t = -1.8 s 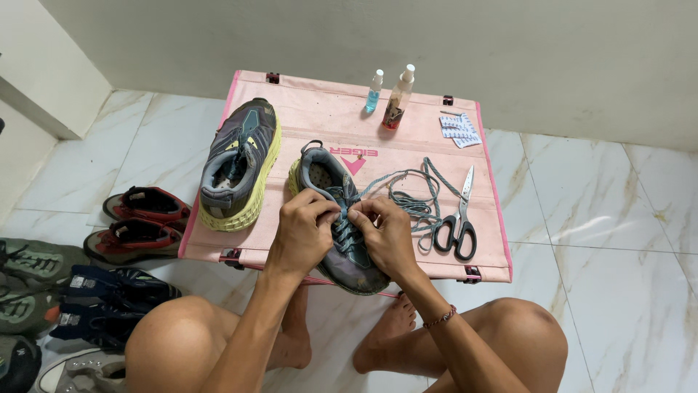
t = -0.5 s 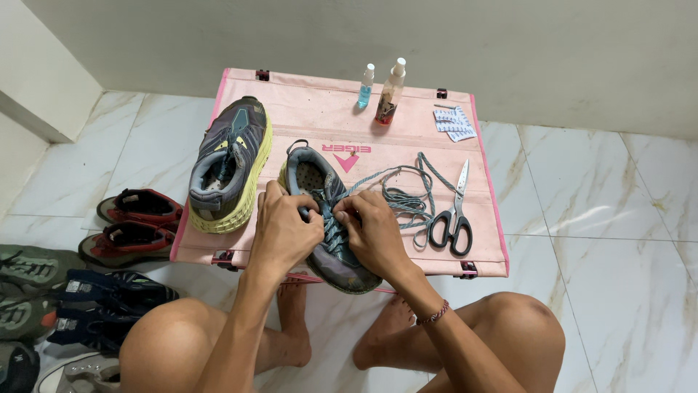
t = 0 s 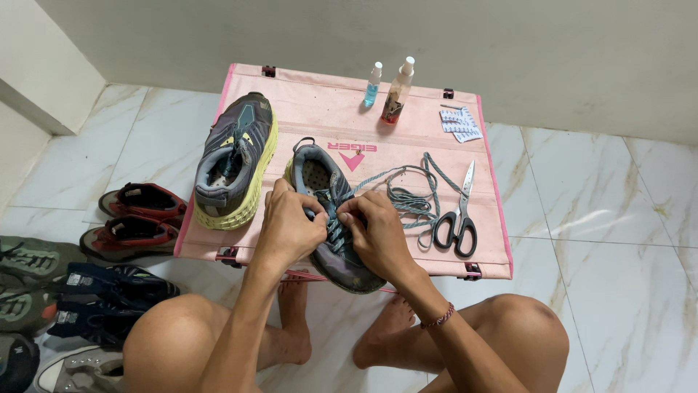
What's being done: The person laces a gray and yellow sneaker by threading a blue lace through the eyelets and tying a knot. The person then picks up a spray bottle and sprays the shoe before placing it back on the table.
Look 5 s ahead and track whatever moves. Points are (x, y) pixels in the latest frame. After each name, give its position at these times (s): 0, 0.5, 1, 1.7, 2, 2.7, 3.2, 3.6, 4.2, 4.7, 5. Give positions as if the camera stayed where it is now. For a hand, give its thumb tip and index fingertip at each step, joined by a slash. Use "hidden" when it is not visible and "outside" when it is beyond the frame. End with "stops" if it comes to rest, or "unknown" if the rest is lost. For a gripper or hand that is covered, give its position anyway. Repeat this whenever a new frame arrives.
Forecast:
gray and yellow sneaker: (333, 221) (331, 217) (329, 219) (354, 226) stops
blue-gray shoelace: (337, 221) (335, 216) (336, 217) (356, 219) (357, 220) (357, 223) (356, 222) (362, 219) (357, 218) stops
left hand: (323, 214)/(324, 216) (320, 213)/(317, 219) (311, 197)/(318, 196) (336, 196)/(346, 199) (335, 198)/(347, 196) (346, 212)/(357, 209) (349, 208)/(351, 214) (350, 213)/(348, 213) (335, 204)/(337, 207) (316, 176)/(321, 183) (303, 172)/(269, 161)
right hand: (339, 213)/(338, 214) (337, 214)/(336, 210) (343, 212)/(346, 212) (369, 210)/(368, 219) (372, 212)/(370, 224) (365, 219)/(362, 214) (363, 211)/(366, 219) (364, 218)/(363, 227) (367, 215)/(366, 224) (373, 215)/(375, 218) (380, 207)/(377, 210)

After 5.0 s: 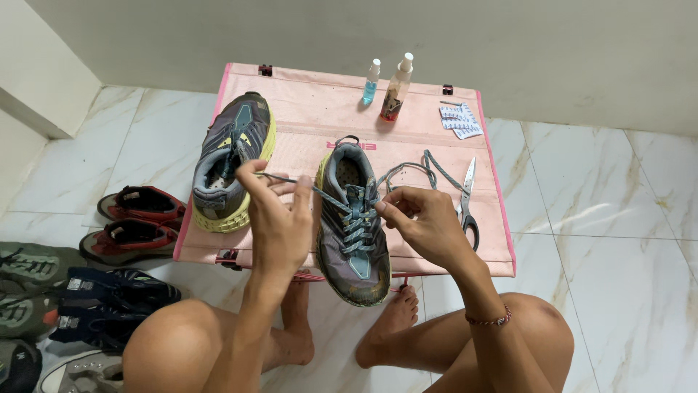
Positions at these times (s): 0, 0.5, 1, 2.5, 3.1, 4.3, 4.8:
gray and yellow sneaker: (352, 226) (353, 226) (355, 225) (375, 225) (374, 227) (383, 203) (382, 200)
blue-gray shoelace: (354, 219) (357, 220) (358, 217) (377, 216) (378, 218) (378, 203) (375, 200)
left hand: (302, 173)/(268, 161) (349, 203)/(344, 210) (237, 156)/(242, 157) (368, 205)/(377, 170) (372, 201)/(374, 179) (382, 261)/(355, 193) (386, 259)/(357, 192)
right hand: (381, 206)/(378, 210) (374, 214)/(373, 211) (371, 186)/(366, 189) (383, 190)/(383, 193) (377, 185)/(372, 191) (389, 172)/(388, 170) (389, 167)/(387, 170)

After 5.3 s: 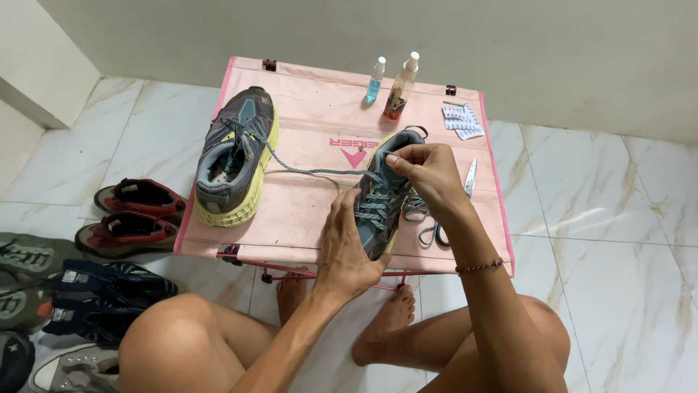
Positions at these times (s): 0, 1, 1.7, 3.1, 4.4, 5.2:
gray and yellow sneaker: (384, 198) (386, 210) stops
blue-gray shoelace: (377, 198) (392, 207) (393, 203) (394, 209) (379, 206) (379, 206)
left hand: (386, 256)/(360, 186) (371, 205)/(369, 197) (327, 203)/(326, 212) (376, 189)/(380, 185) (358, 196)/(371, 188) (361, 196)/(369, 191)
right hand: (388, 158)/(384, 160) (396, 169)/(398, 166) (413, 197)/(409, 192) (401, 202)/(393, 193) (387, 191)/(384, 192) (386, 195)/(383, 197)

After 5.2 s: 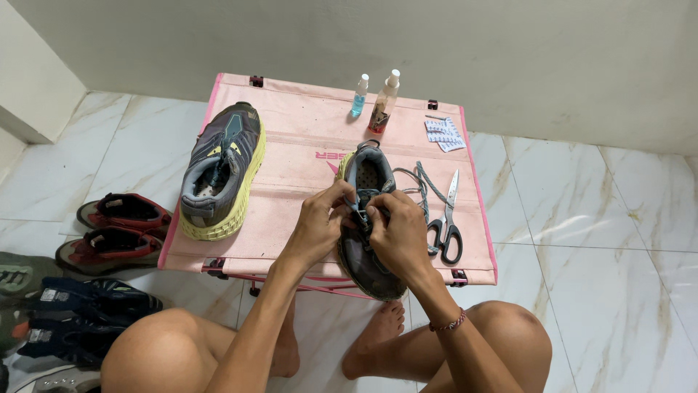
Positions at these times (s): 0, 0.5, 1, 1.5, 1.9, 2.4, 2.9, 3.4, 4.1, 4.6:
left hand: (347, 208)/(354, 202) (348, 210)/(350, 203) (355, 213)/(351, 207) (319, 195)/(323, 199) (359, 209)/(354, 223) (308, 184)/(316, 187) (362, 203)/(358, 209) (335, 189)/(331, 191) (365, 205)/(358, 204) (352, 201)/(339, 197)
right hand: (371, 206)/(368, 208) (368, 208)/(364, 209) (366, 205)/(363, 206) (370, 204)/(366, 203) (371, 202)/(366, 202) (377, 199)/(370, 200) (376, 206)/(373, 197) (377, 222)/(376, 196) (385, 226)/(379, 209) (384, 225)/(383, 210)

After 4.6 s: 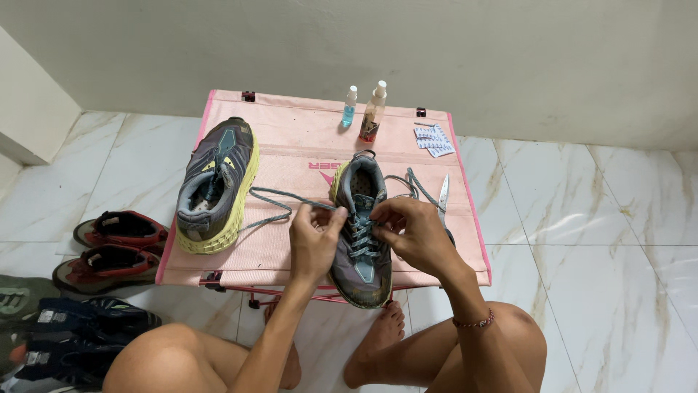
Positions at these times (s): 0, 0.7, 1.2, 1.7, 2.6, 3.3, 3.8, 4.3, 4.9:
left hand: (344, 210)/(331, 207) (336, 206)/(340, 210) (328, 201)/(331, 207) (334, 199)/(338, 203) (353, 200)/(356, 189) (353, 198)/(347, 204) (330, 202)/(335, 199) (334, 198)/(339, 193) (355, 203)/(361, 205)
right hand: (375, 233)/(374, 218) (361, 203)/(355, 199) (355, 199)/(346, 194) (356, 202)/(348, 199) (375, 213)/(379, 224) (373, 205)/(370, 210) (372, 207)/(374, 196) (371, 201)/(362, 186) (354, 208)/(354, 227)

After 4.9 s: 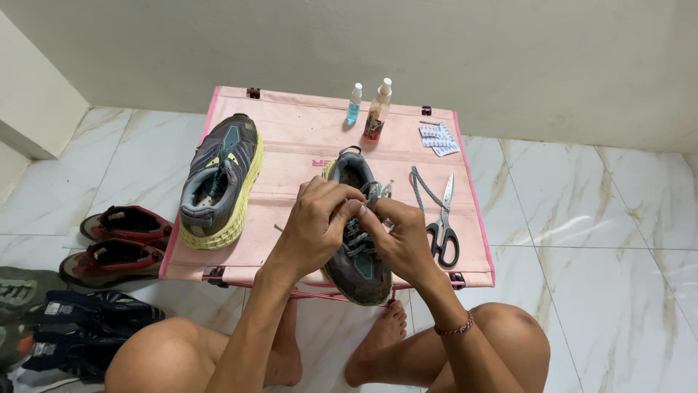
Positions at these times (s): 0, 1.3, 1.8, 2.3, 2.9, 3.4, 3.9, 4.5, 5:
left hand: (359, 201)/(366, 203) (296, 206)/(293, 220) (365, 227)/(358, 213) (354, 224)/(359, 213) (354, 209)/(360, 200) (352, 210)/(363, 205) (352, 211)/(353, 208) (364, 199)/(345, 217) (293, 194)/(282, 195)
right hand: (359, 206)/(359, 225) (425, 176)/(466, 135) (393, 218)/(398, 202) (366, 234)/(359, 216) (367, 214)/(366, 210) (364, 219)/(364, 214) (361, 222)/(364, 217) (364, 216)/(364, 212) (369, 217)/(371, 213)

